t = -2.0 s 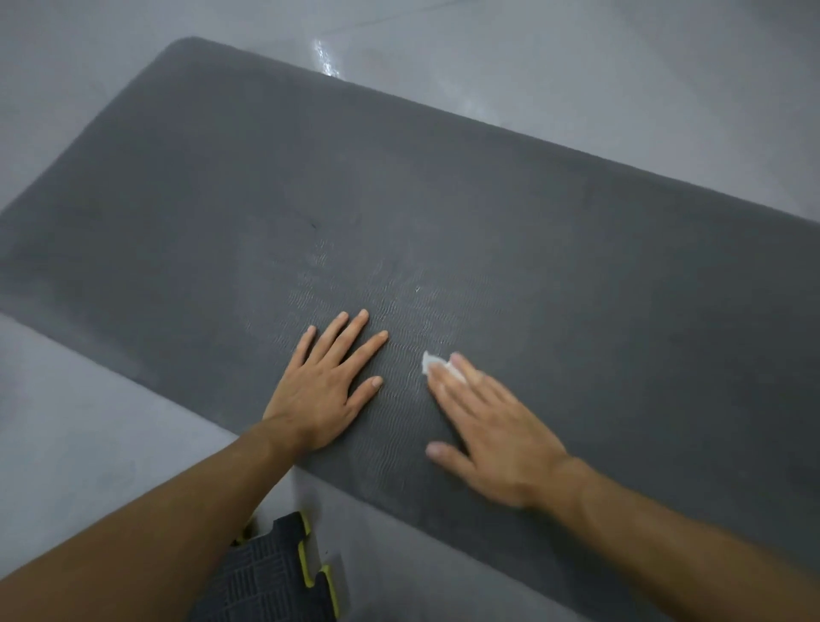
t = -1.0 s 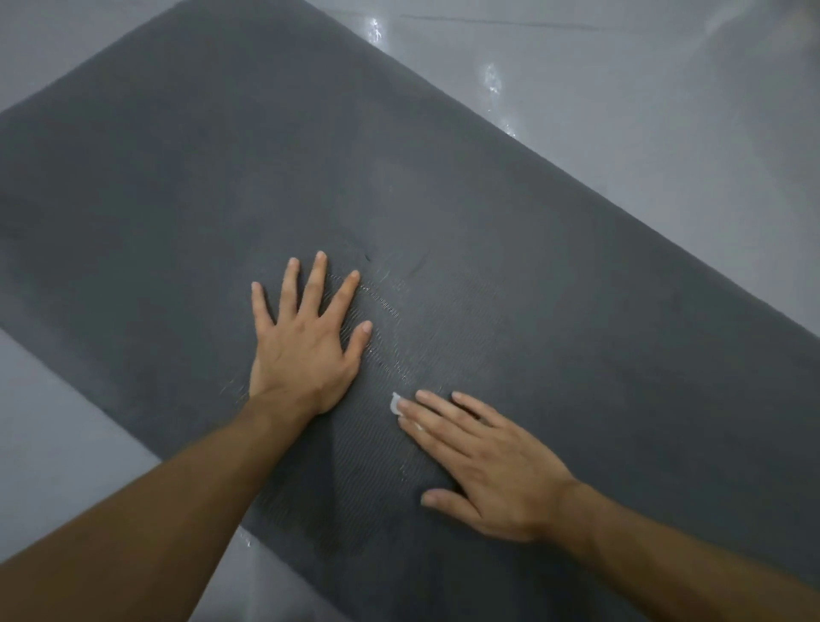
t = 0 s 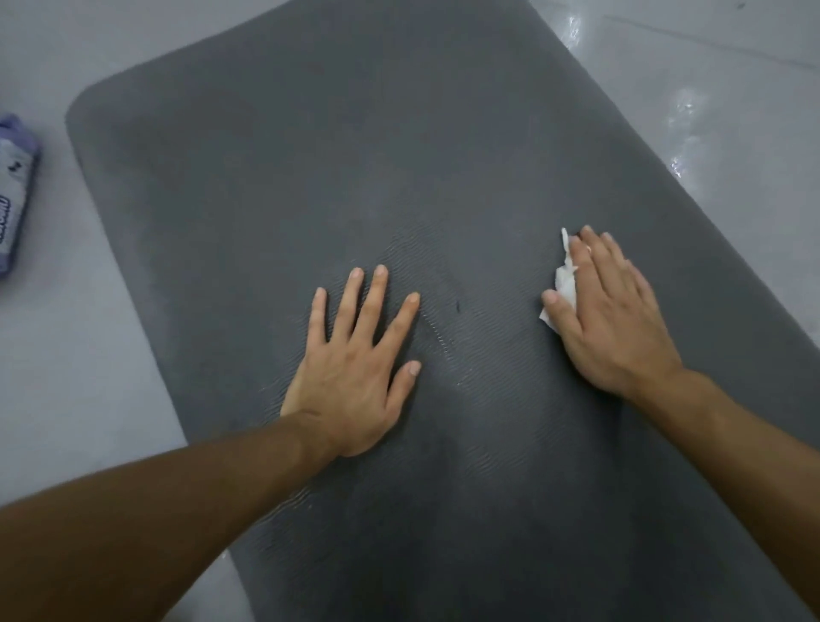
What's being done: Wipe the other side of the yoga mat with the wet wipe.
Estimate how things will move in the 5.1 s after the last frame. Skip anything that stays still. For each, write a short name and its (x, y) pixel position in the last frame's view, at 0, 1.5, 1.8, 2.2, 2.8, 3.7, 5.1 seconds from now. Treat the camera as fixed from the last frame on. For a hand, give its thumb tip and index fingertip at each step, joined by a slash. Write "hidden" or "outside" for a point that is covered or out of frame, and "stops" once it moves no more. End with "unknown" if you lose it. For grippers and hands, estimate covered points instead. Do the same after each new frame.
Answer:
white wet wipe: (564, 282) (329, 282) (301, 406) (351, 489) (327, 501) (277, 454) (344, 474)
left hand: (412, 357)/(405, 293) (260, 389)/(237, 329) (253, 386)/(238, 329) (310, 491)/(323, 411) (345, 555)/(322, 490) (280, 501)/(260, 440) (362, 544)/(343, 466)
right hand: (554, 292)/(580, 241) (329, 316)/(320, 253) (310, 516)/(280, 430) outside/(341, 569) (393, 394)/(381, 330) (399, 388)/(384, 329) (400, 385)/(385, 326)

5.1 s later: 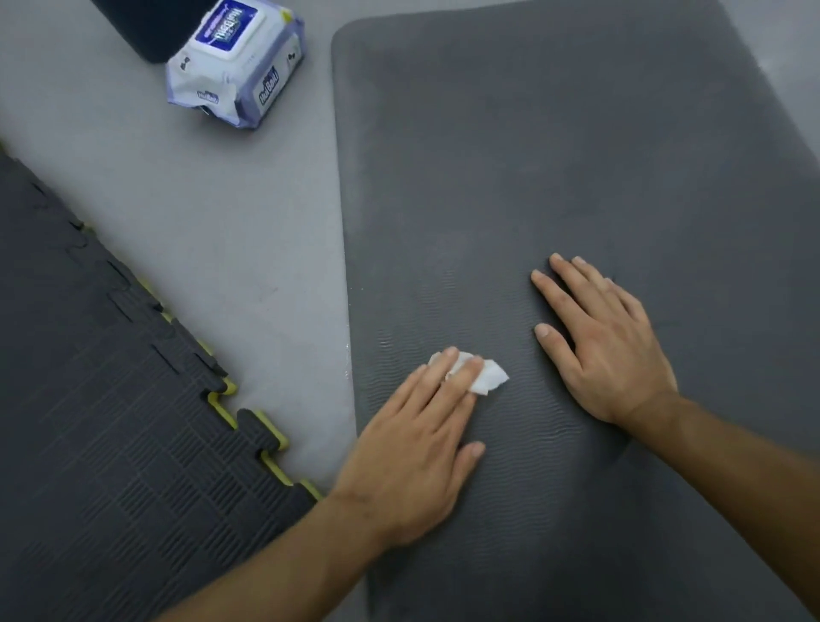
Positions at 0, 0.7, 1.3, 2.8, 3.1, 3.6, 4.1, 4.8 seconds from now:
white wet wipe: (477, 373) (418, 178) (477, 203) (489, 166) (392, 90) (459, 113) (420, 22) (534, 239)
left hand: (477, 437)/(475, 369) (430, 218)/(407, 177) (469, 246)/(462, 214) (498, 206)/(491, 165) (396, 106)/(378, 90) (473, 148)/(456, 116) (440, 40)/(413, 19) (520, 283)/(528, 240)
right hand: (546, 322)/(545, 271) (539, 320)/(540, 267) (562, 151)/(585, 117) (571, 160)/(585, 126) (571, 158)/(586, 125) (571, 161)/(586, 128) (572, 162)/(585, 131) (584, 179)/(595, 141)

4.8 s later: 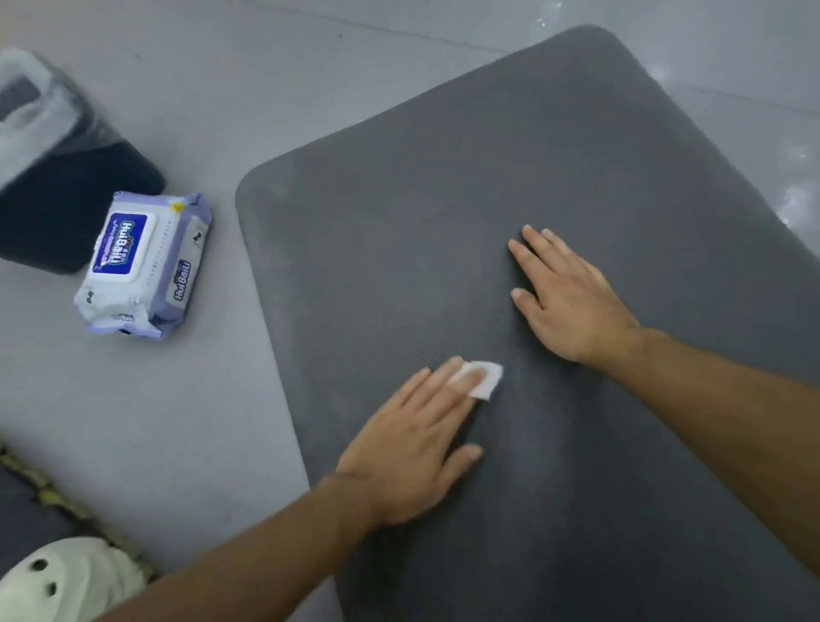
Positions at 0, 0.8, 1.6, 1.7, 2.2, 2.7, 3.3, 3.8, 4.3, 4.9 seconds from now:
white wet wipe: (479, 378) (574, 371) (623, 448) (605, 403) (555, 247) (641, 286) (724, 297) (670, 143) (745, 290) (629, 122)
left hand: (476, 440)/(474, 375) (573, 416)/(559, 354) (601, 506)/(612, 446) (585, 433)/(591, 384) (555, 286)/(548, 243) (624, 301)/(642, 265) (708, 356)/(749, 333) (660, 154)/(662, 130) (691, 313)/(745, 287) (611, 114)/(631, 88)
right hand: (515, 286)/(516, 238) (675, 509)/(693, 447) (689, 507)/(706, 448) (688, 507)/(703, 447) (720, 425)/(763, 383) (735, 403)/(777, 375) (727, 398)/(767, 370) (731, 401)/(774, 373) (725, 400)/(775, 369) (722, 389)/(770, 362)

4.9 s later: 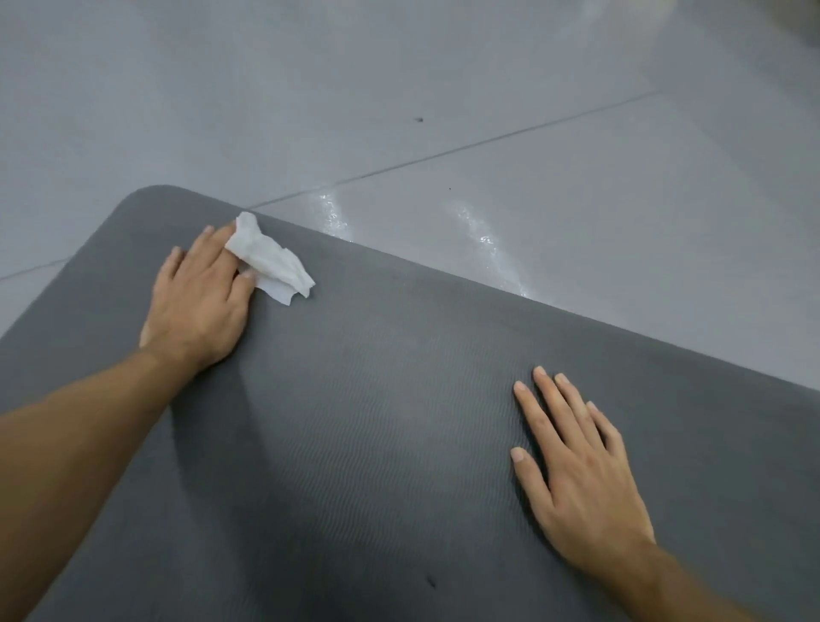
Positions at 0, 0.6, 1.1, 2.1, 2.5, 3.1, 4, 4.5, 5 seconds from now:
white wet wipe: (269, 260) (261, 255) (194, 232) (317, 252) (143, 238) (233, 311) (170, 316) (173, 341) (214, 387)
left hand: (244, 269)/(245, 231) (260, 264)/(226, 225) (212, 258)/(185, 211) (293, 272)/(302, 236) (116, 264)/(106, 225) (194, 341)/(209, 312) (138, 347)/(142, 308) (170, 397)/(173, 328) (195, 459)/(223, 388)
right hand: (517, 445)/(522, 385) (335, 329)/(381, 280) stops

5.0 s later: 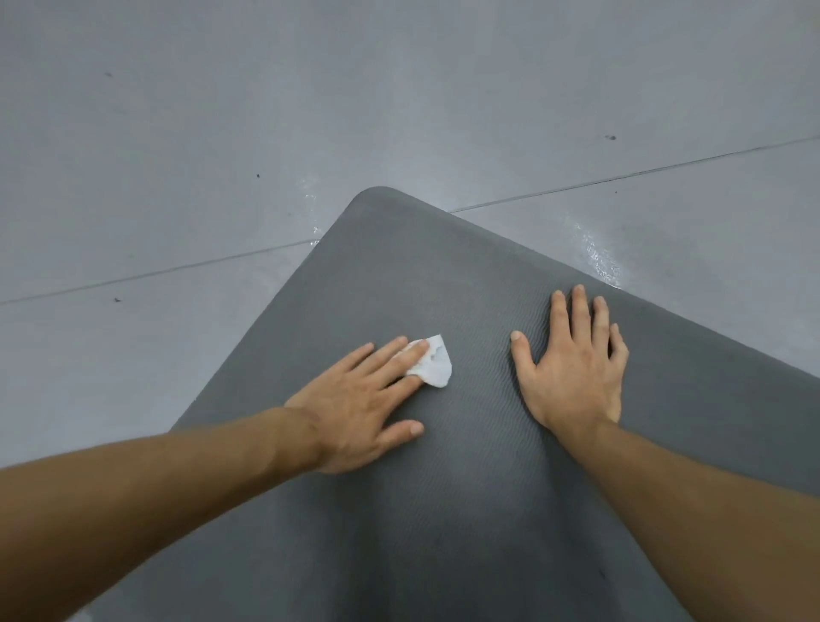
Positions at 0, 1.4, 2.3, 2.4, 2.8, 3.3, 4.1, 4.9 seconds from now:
white wet wipe: (430, 362) (301, 324) (244, 418) (311, 420) (293, 405) (365, 351) (302, 441) (461, 534)
left hand: (422, 416)/(428, 363) (331, 368)/(301, 329) (290, 453)/(258, 412) (351, 475)/(328, 414) (298, 471)/(290, 413) (380, 413)/(371, 354) (335, 507)/(313, 431) outside/(469, 521)
right hand: (522, 331)/(566, 294) (531, 394)/(560, 342) (514, 491)/(553, 420) (515, 491)/(556, 419) (513, 493)/(553, 421) (511, 494)/(550, 424) (503, 495)/(548, 421) outside

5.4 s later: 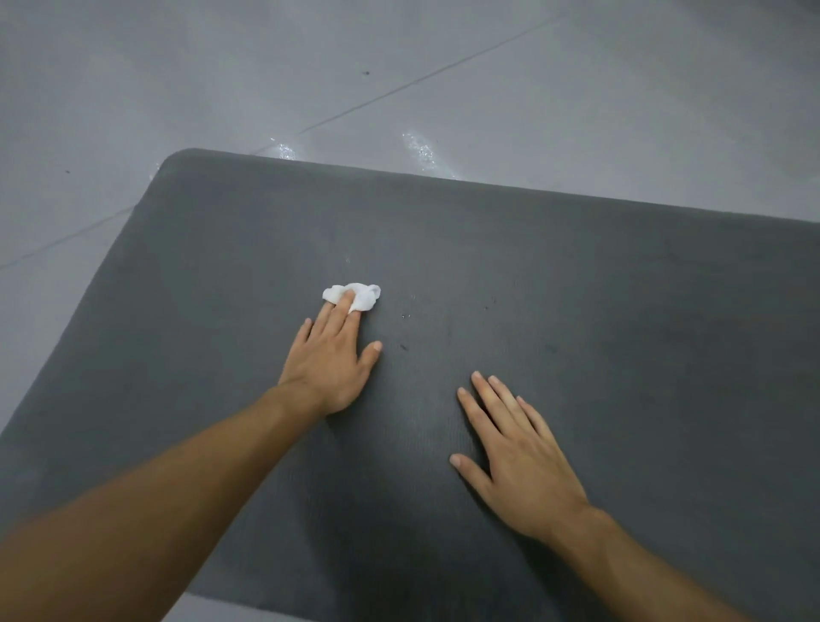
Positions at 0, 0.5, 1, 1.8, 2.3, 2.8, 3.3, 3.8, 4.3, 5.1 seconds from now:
white wet wipe: (352, 296) (446, 357) (443, 311) (491, 286) (437, 360) (521, 304) (530, 285) (498, 267) (502, 189) (508, 182)
left hand: (377, 342)/(362, 296) (446, 424)/(464, 372) (365, 365)/(354, 319) (339, 343)/(327, 301) (339, 342)/(328, 301) (339, 343)/(328, 300) (352, 318)/(347, 279) (417, 219)/(407, 191) (426, 206)/(411, 175) (427, 206)/(414, 175)
right hand: (454, 451)/(463, 383) (480, 399)/(487, 345) (438, 367)/(452, 315) (477, 346)/(493, 302) (434, 443)/(437, 380) (492, 377)/(511, 327) (509, 350)/(526, 299) (478, 327)/(494, 281) (471, 236)/(492, 202) (497, 229)/(509, 196)

